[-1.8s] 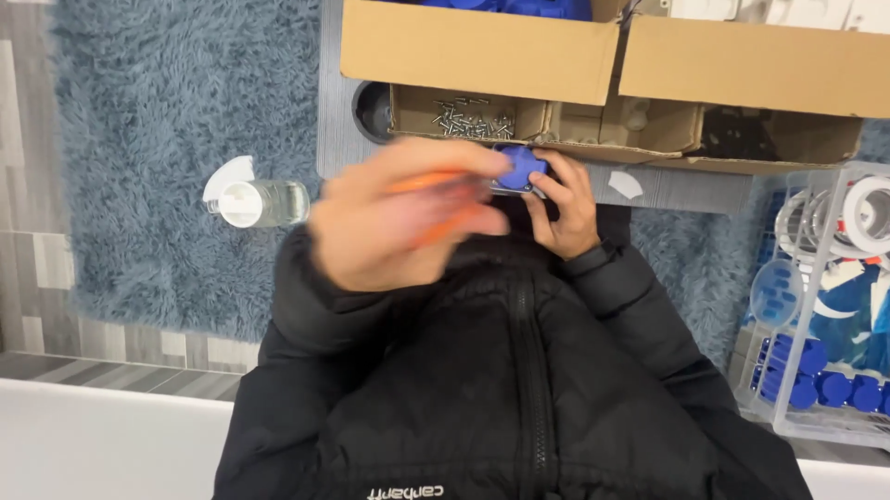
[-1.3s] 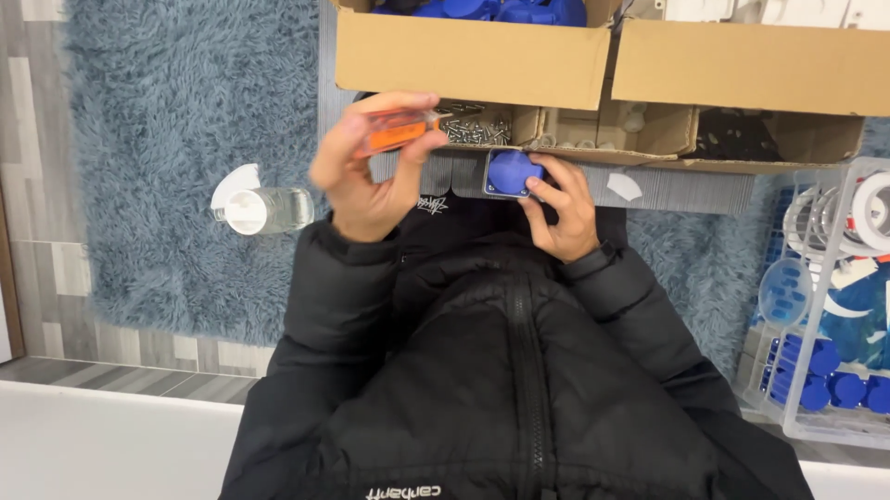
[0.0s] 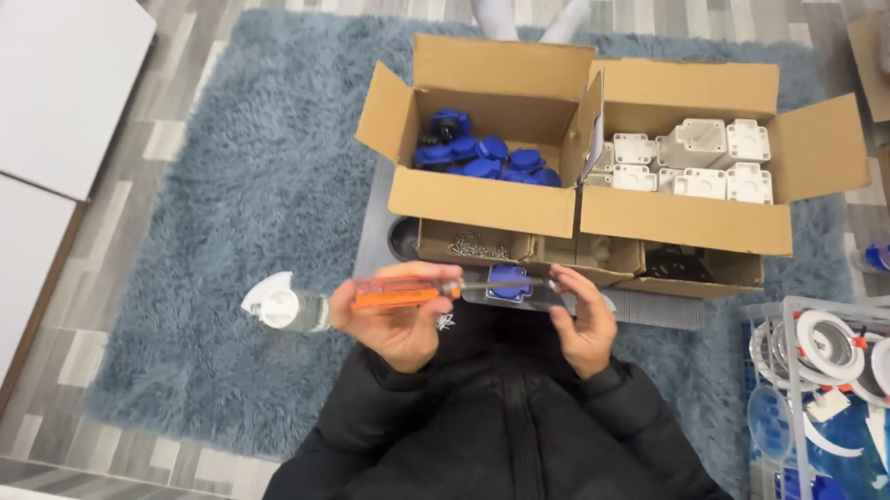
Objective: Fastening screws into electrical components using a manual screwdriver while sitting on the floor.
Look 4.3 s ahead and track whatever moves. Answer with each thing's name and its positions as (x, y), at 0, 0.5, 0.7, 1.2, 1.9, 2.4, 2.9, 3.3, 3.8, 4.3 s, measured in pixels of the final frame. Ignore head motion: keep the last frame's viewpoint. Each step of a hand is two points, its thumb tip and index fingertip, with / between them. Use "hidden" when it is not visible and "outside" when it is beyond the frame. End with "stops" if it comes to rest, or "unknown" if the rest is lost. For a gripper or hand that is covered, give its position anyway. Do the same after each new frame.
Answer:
orange-handled screwdriver: (434, 290) (470, 289) (468, 288) (470, 286) (467, 285) (480, 295) (445, 292) (418, 253) (473, 245) (488, 246)
small metal screw: (552, 285) (572, 298) (571, 297) (566, 297) (568, 307) hidden hidden hidden hidden hidden
left hand: (445, 304)/(345, 280) (480, 299)/(389, 261) (479, 297)/(390, 258) (480, 295)/(394, 253) (480, 294)/(395, 252) (495, 305)/(427, 257) (471, 304)/(390, 270) (437, 257)/(365, 220) (492, 254)/(464, 218) (506, 248)/(500, 221)
right hand: (555, 305)/(562, 276) (565, 303)/(566, 287) (568, 301)/(567, 285) (559, 300)/(563, 286) (553, 306)/(561, 295) (537, 306)/(543, 302) (518, 302)/(531, 276) (494, 301)/(494, 300) (495, 305)/(509, 313) (499, 306)/(507, 309)

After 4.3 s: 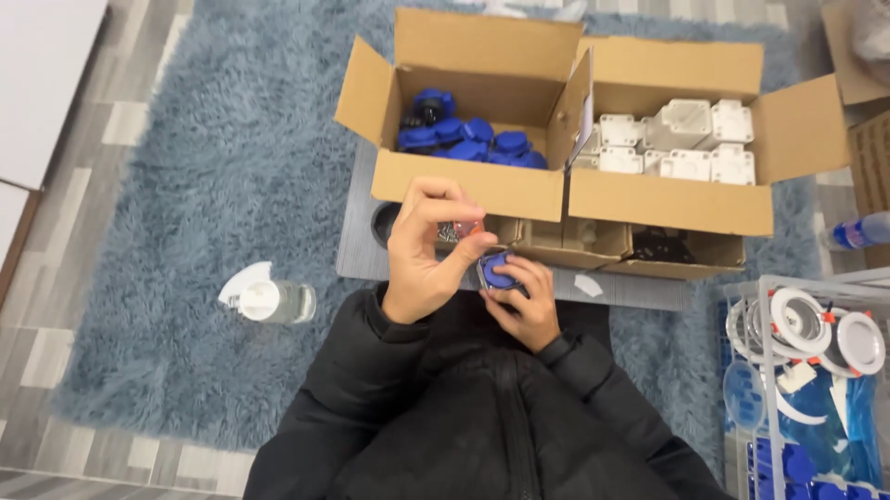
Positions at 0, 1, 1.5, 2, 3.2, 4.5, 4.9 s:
orange-handled screwdriver: (470, 231) (490, 236) (492, 242) stops
left hand: (489, 233)/(482, 205) (497, 246)/(507, 206) (500, 238)/(513, 212) (496, 245)/(509, 214) (511, 266)/(496, 218) (482, 247)/(506, 222) (479, 244)/(505, 218)

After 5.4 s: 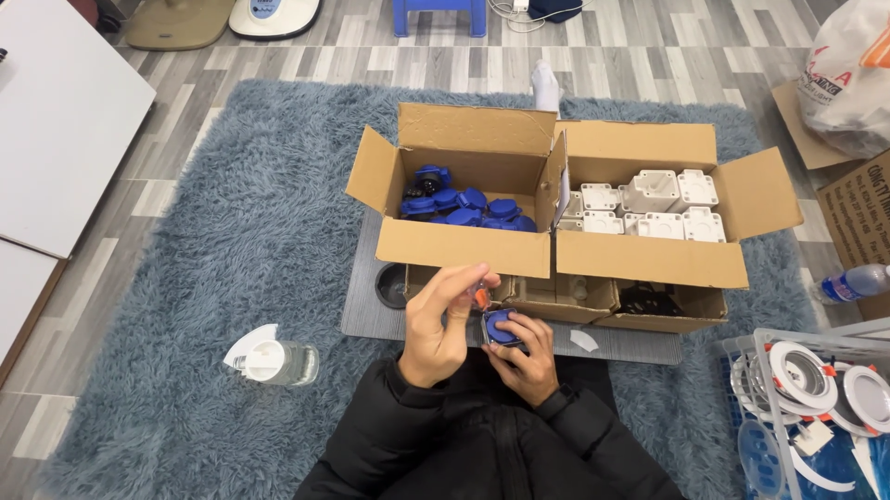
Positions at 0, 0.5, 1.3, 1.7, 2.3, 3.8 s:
left hand: (468, 290)/(489, 265) (476, 292)/(491, 263) (491, 304)/(487, 261) (479, 296)/(494, 266) (493, 307)/(490, 274) (474, 308)/(496, 285)

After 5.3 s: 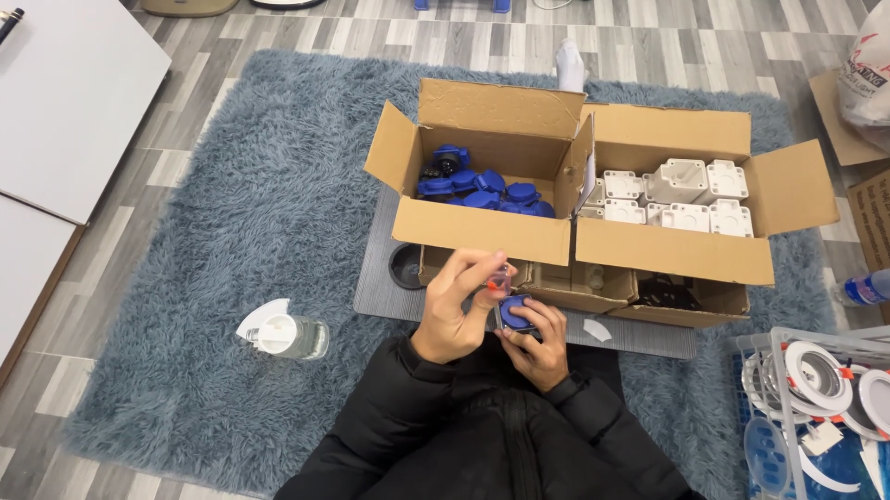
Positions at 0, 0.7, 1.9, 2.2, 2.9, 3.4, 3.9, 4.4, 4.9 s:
orange-handled screwdriver: (498, 282) (492, 285) (559, 392) (561, 391) (546, 374) stops
white socket box with blue cap: (516, 314) (517, 313) (519, 318) (521, 318) (534, 336) (517, 348) stops
left hand: (501, 289)/(507, 252) (510, 295)/(503, 245) (562, 401)/(575, 382) (554, 379)/(563, 377) (504, 359)/(519, 330) (510, 356)/(516, 325) (521, 373)/(516, 326) (512, 353)/(509, 312) (504, 340)/(509, 317)
right hand: (497, 331)/(503, 333) (498, 331)/(504, 334) (515, 333)/(509, 316) (513, 335)/(514, 308) (528, 355)/(552, 314) (522, 374)/(535, 328) (535, 355)/(534, 319) (525, 365)/(528, 325) (523, 370)/(527, 329)

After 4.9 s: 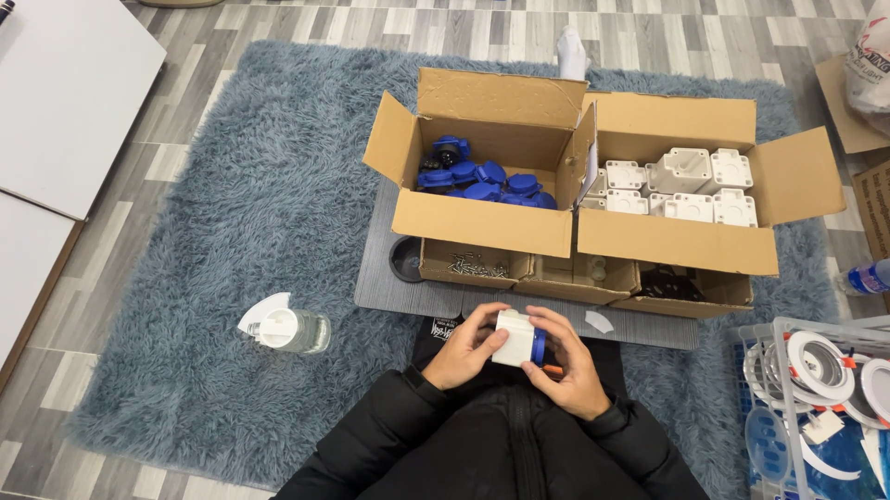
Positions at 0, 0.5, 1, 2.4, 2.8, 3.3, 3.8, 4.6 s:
left hand: (505, 333)/(510, 310) (502, 329)/(515, 329) (510, 347)/(515, 322) stops
right hand: (525, 363)/(528, 323) (522, 365)/(526, 330) (530, 357)/(529, 324) (536, 349)/(529, 321) stops

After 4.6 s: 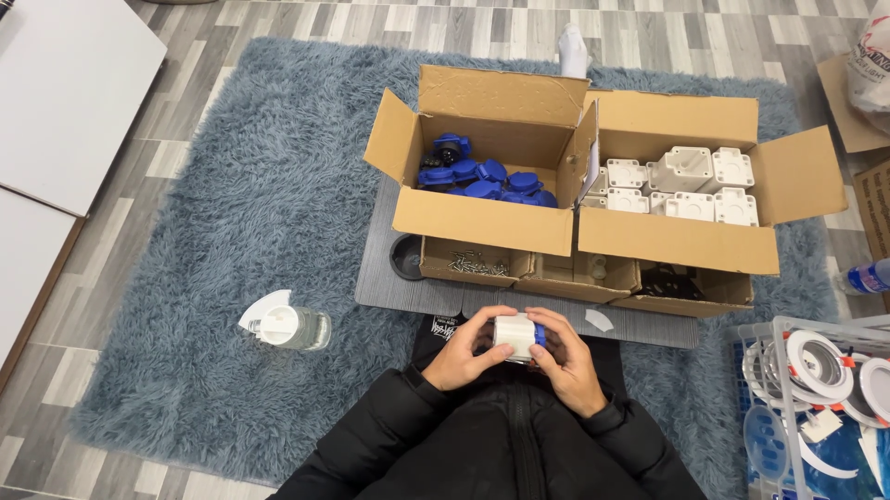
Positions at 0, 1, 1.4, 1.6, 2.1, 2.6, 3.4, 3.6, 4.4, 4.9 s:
right hand: (532, 347)/(527, 319) (532, 347)/(526, 319) (532, 347)/(526, 319) (532, 348)/(526, 320) (532, 347)/(526, 319) (532, 347)/(527, 319) (540, 351)/(533, 314) (544, 350)/(533, 314) (536, 357)/(536, 317) (527, 371)/(534, 325)

